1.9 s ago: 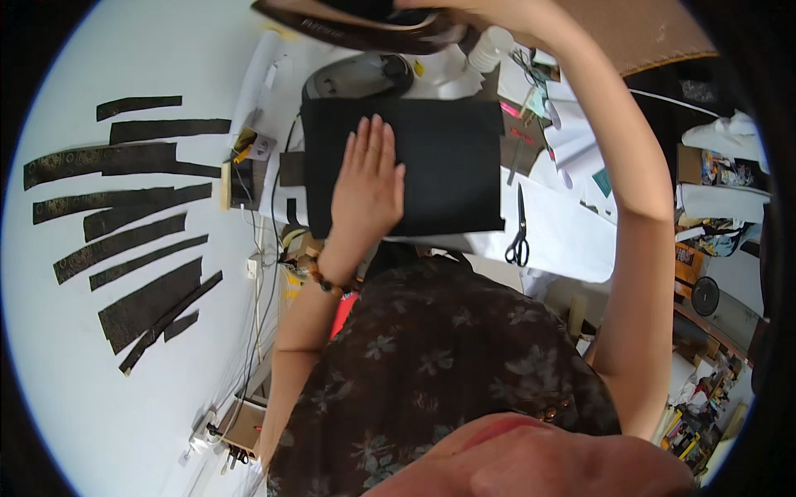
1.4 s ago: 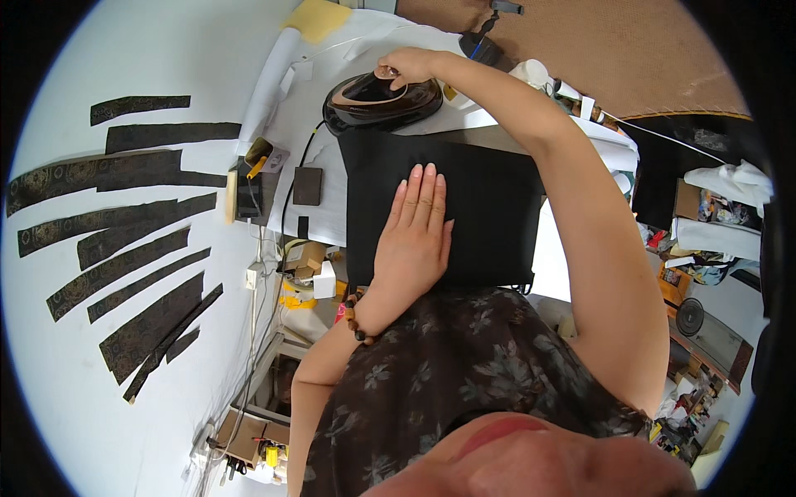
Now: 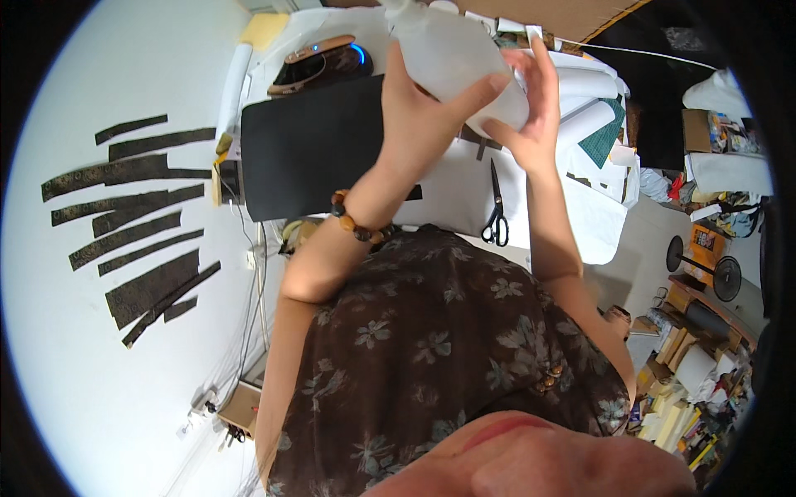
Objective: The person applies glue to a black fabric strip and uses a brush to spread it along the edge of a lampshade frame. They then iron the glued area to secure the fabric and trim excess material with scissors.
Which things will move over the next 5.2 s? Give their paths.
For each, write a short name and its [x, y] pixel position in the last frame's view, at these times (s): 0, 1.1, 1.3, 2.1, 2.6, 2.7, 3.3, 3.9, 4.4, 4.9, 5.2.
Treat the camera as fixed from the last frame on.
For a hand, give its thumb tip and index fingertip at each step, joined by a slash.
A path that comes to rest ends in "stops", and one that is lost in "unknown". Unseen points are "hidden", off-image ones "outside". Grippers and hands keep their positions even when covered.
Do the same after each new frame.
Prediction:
translucent glue bottle: [454, 62] [502, 159] [530, 176] [516, 159] [502, 141] [495, 130] [430, 75] [436, 66] [491, 88] [477, 88] [477, 88]
black fabric-covered lampshade: [321, 147] [321, 147] [321, 147] [321, 147] [330, 154] [329, 152] [330, 151] [333, 156] stops
left hand: [499, 84]/[449, 35] [461, 103]/[479, 85] [436, 177]/[440, 182] [370, 211]/[355, 202] [392, 186]/[386, 190] [386, 185]/[381, 188] [382, 188]/[384, 184] [389, 106]/[375, 98] [380, 103]/[368, 81] stops
right hand: [475, 120]/[530, 41] [531, 200]/[513, 145] [583, 196]/[546, 142] [557, 162]/[515, 132] [543, 141]/[498, 115] [535, 130]/[493, 106] [472, 48]/[423, 36] [472, 42]/[429, 28] [481, 101]/[499, 70] [456, 101]/[476, 73] [456, 101]/[475, 72]

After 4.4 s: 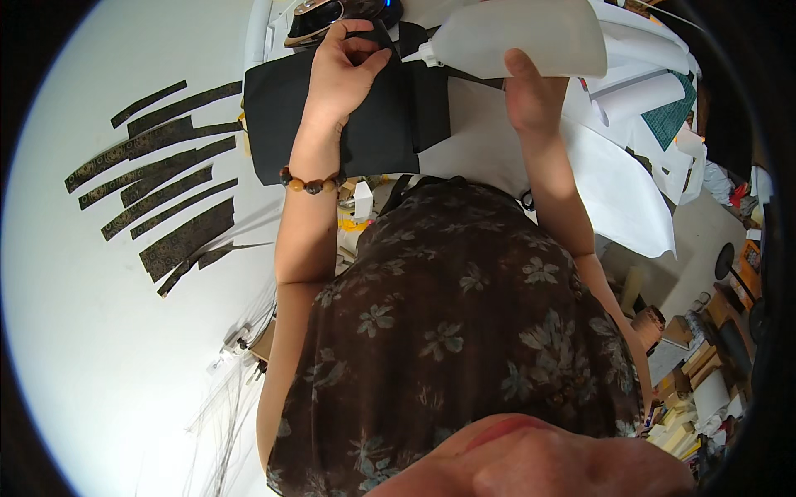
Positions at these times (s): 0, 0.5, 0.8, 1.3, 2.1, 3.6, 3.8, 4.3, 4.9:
translucent glue bottle: [520, 37] [499, 36] [496, 36] [493, 39] [495, 58] [489, 102] [490, 110] [496, 106] outside
right hand: [507, 53]/[536, 16] [475, 52]/[506, 17] [475, 52]/[504, 17] [475, 51]/[507, 15] [477, 74]/[504, 33] [474, 128]/[495, 72] [471, 139]/[488, 78] [511, 120]/[491, 68] [545, 9]/outside

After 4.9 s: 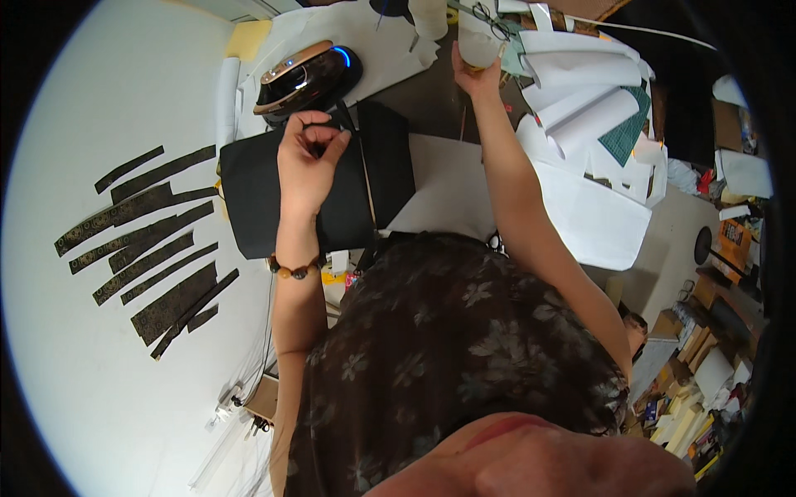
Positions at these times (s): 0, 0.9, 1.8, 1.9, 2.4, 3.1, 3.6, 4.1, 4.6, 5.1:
blue-handled brush: [381, 15] [376, 2] [506, 156] [506, 156] [519, 132] [389, 117] [377, 110] [368, 112] [394, 112] [391, 114]
black fabric-covered lampshade: [320, 184] [301, 171] [327, 185] [329, 185] [318, 188] [321, 189] [320, 189] [318, 190] [319, 180] [318, 176]
right hand: [494, 50]/[474, 41] [384, 29]/[392, 35] [542, 128]/[540, 129] [531, 152]/[530, 150] [529, 129]/[530, 121] [374, 114]/[369, 113] [372, 108]/[369, 105] [372, 109]/[368, 108] [415, 125]/[403, 120] [405, 130]/[397, 126]

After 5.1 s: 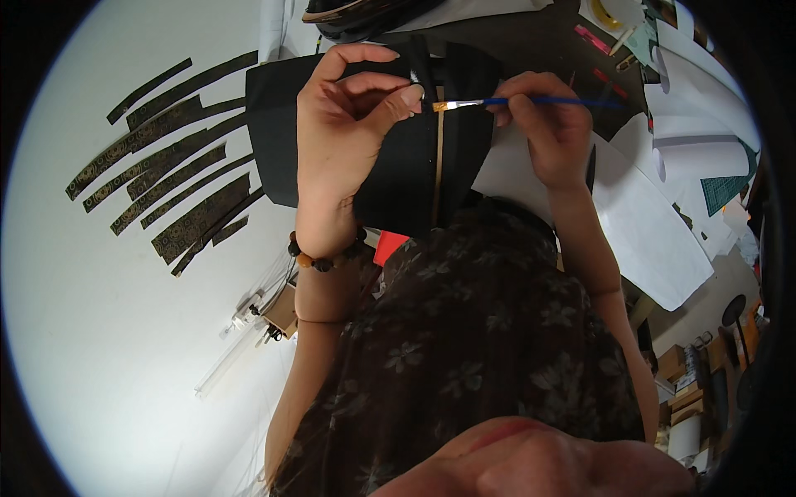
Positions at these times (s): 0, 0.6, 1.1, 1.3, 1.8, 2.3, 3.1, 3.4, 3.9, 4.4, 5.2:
blue-handled brush: [520, 102] [511, 100] [521, 109] [516, 112] [518, 117] [509, 108] [512, 98] [515, 105] [522, 115] [514, 122] [511, 150]
right hand: [515, 101]/[505, 90] [507, 102]/[497, 91] [516, 111]/[508, 100] [510, 110]/[503, 102] [510, 115]/[502, 109] [505, 109]/[497, 101] [508, 103]/[498, 92] [513, 106]/[504, 95] [516, 112]/[506, 106] [510, 119]/[501, 116] [502, 144]/[498, 135]

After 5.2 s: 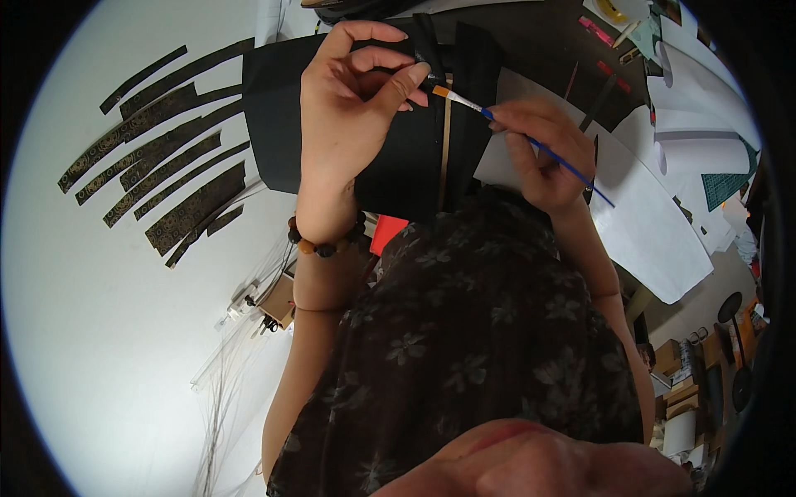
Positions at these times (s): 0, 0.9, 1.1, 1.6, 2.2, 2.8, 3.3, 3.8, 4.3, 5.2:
blue-handled brush: [520, 133] [520, 141] [523, 139] [515, 148] [504, 175] [500, 172] [505, 169] [502, 171] [498, 186] [503, 182]
black fabric-covered lampshade: [376, 118] [376, 117] [376, 118] [376, 116] [382, 121] [388, 123] [398, 115] stops
right hand: [510, 128]/[506, 117] [513, 136]/[501, 126] [515, 134]/[502, 124] [510, 143]/[500, 131] [502, 162]/[491, 153] [493, 159]/[485, 151] [492, 160]/[482, 151] [491, 162]/[481, 153] [486, 172]/[477, 163] [488, 176]/[479, 169]

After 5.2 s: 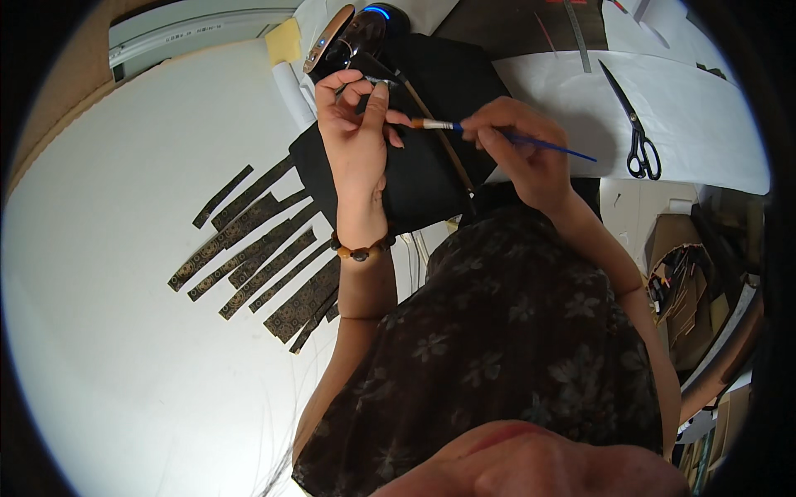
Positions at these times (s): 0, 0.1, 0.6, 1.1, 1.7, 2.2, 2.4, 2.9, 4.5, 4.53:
blue-handled brush: [501, 134] [501, 141] [506, 135] [502, 141] [499, 135] [498, 128] [489, 114] [494, 109] [510, 135] [510, 133]
left hand: [384, 88]/[360, 76] [384, 88]/[361, 76] [378, 88]/[361, 79] [396, 120]/[409, 126] [397, 119]/[410, 122] [385, 116]/[407, 121] [387, 108]/[405, 116] [390, 101]/[402, 108] [404, 121]/[412, 120] [404, 122]/[413, 121]
right hand: [486, 137]/[474, 137] [486, 136]/[474, 136] [495, 132]/[481, 128] [489, 140]/[475, 135] [486, 135]/[474, 132] [482, 128]/[469, 125] [476, 116]/[462, 114] [479, 112]/[464, 111] [500, 138]/[483, 137] [500, 136]/[482, 134]

